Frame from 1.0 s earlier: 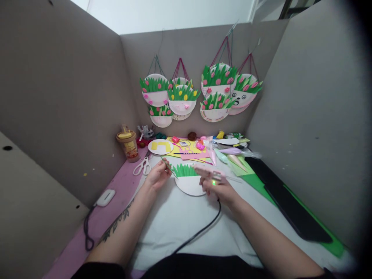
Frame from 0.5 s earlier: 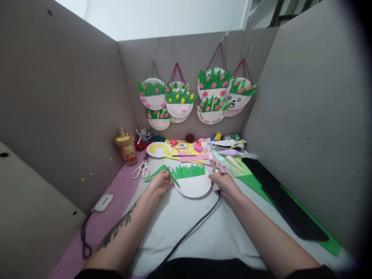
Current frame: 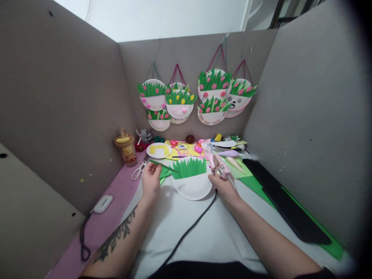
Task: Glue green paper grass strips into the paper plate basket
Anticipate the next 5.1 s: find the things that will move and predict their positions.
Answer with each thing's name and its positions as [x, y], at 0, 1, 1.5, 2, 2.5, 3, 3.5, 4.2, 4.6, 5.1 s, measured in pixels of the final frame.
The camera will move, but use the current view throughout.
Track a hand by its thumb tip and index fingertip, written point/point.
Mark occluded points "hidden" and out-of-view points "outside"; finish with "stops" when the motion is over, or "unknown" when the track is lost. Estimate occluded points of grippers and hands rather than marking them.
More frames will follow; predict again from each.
pink hot glue gun: [221, 169] [215, 171] [214, 170] [214, 170] [214, 170] [214, 170] [214, 169] [213, 174] stops
green paper grass strip: [163, 166] [172, 168] stops
left hand: [163, 165]/[158, 164] [175, 171]/[170, 172] [177, 175]/[174, 176] [178, 175]/[175, 175] [177, 175]/[178, 173] [177, 176]/[178, 176] [176, 174]/[176, 173] [171, 170]/[170, 171] [169, 168]/[167, 169] [172, 170]/[172, 169]
right hand: [209, 175]/[212, 169] [206, 179]/[208, 170] [206, 180]/[208, 170] [205, 180]/[208, 171] [205, 181]/[208, 171] [205, 180]/[208, 171] [205, 180]/[208, 171] [206, 181]/[208, 175] stops

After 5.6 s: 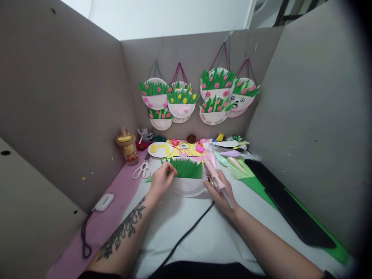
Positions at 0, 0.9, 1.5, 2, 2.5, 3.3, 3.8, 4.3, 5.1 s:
white paper plate basket with green grass: [189, 178] [189, 177] [188, 176] [186, 177] [186, 176] [186, 175] [186, 176] [186, 176] [192, 171]
pink hot glue gun: [213, 175] [214, 175] [213, 181] [211, 182] [211, 180] [211, 180] [211, 180] [212, 181] [221, 168]
right hand: [207, 182]/[209, 175] [207, 182]/[209, 174] [207, 183]/[209, 176] [206, 183]/[208, 176] [206, 182]/[208, 176] [206, 182]/[208, 176] [206, 182]/[208, 176] [206, 182]/[207, 176] [211, 174]/[211, 169]

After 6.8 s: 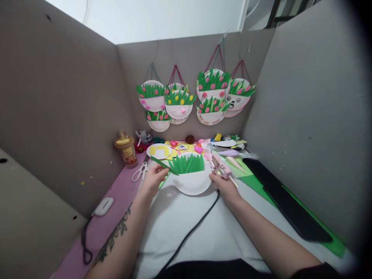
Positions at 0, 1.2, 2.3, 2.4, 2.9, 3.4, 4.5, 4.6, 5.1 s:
white paper plate basket with green grass: [191, 174] [188, 179] [188, 183] [188, 183] [189, 181] [189, 180] [195, 170] stops
pink hot glue gun: [221, 167] [216, 169] [217, 171] [217, 171] [217, 171] [217, 170] [226, 167] stops
green paper grass strip: [164, 165] [172, 169] [172, 172] [172, 172] [173, 170] [173, 169] hidden hidden hidden
left hand: [170, 170]/[167, 168] [172, 174]/[172, 179] [176, 178]/[177, 181] [177, 178]/[178, 182] [176, 176]/[178, 179] [177, 175]/[179, 178] [161, 174]/[161, 172] [158, 177]/[156, 175] [157, 173]/[155, 174]

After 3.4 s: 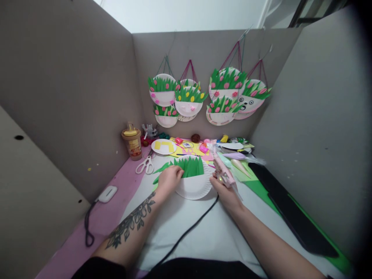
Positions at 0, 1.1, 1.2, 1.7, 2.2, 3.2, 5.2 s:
white paper plate basket with green grass: [193, 177] [200, 168] [201, 167] [201, 168] [199, 169] [194, 174] [200, 173]
pink hot glue gun: [224, 170] [232, 168] [235, 167] [235, 167] [232, 167] [227, 169] [211, 180]
green paper grass strip: hidden [165, 168] [165, 168] [164, 169] [162, 156] [176, 164] [183, 164]
left hand: [181, 171]/[182, 174] [164, 168]/[165, 167] [161, 171]/[159, 169] [161, 167]/[159, 168] [159, 158]/[159, 157] [176, 169]/[175, 174] [184, 172]/[184, 176]
right hand: [211, 176]/[216, 171] [218, 171]/[220, 170] [220, 171]/[221, 170] [219, 171]/[221, 170] [218, 171]/[220, 170] [214, 173]/[215, 173] [203, 187]/[202, 179]

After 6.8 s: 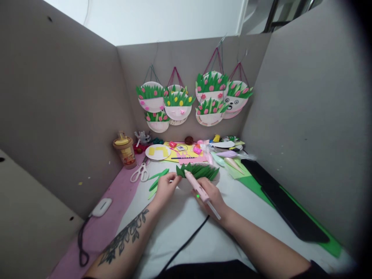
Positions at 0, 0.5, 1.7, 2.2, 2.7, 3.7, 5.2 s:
white paper plate basket with green grass: [198, 174] [191, 171] [194, 171] [190, 174] [196, 171] [195, 172] [194, 174]
pink hot glue gun: [198, 188] [222, 169] [226, 169] [221, 168] stops
green paper grass strip: [179, 170] [170, 165] hidden hidden hidden hidden hidden
left hand: [181, 176]/[179, 183] [175, 172]/[174, 177] [176, 173]/[173, 173] [169, 174]/[171, 174] [159, 180]/[157, 182] [156, 175]/[154, 173] [164, 184]/[166, 184]
right hand: [195, 190]/[194, 186] [210, 174]/[211, 172] [212, 173]/[213, 172] stops

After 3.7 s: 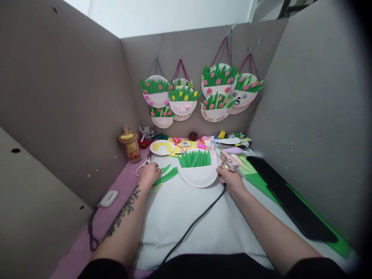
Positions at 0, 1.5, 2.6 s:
green paper grass strip: [165, 169] [173, 172] [170, 155]
left hand: [160, 169]/[158, 167] [168, 179]/[170, 178] [170, 152]/[168, 152]

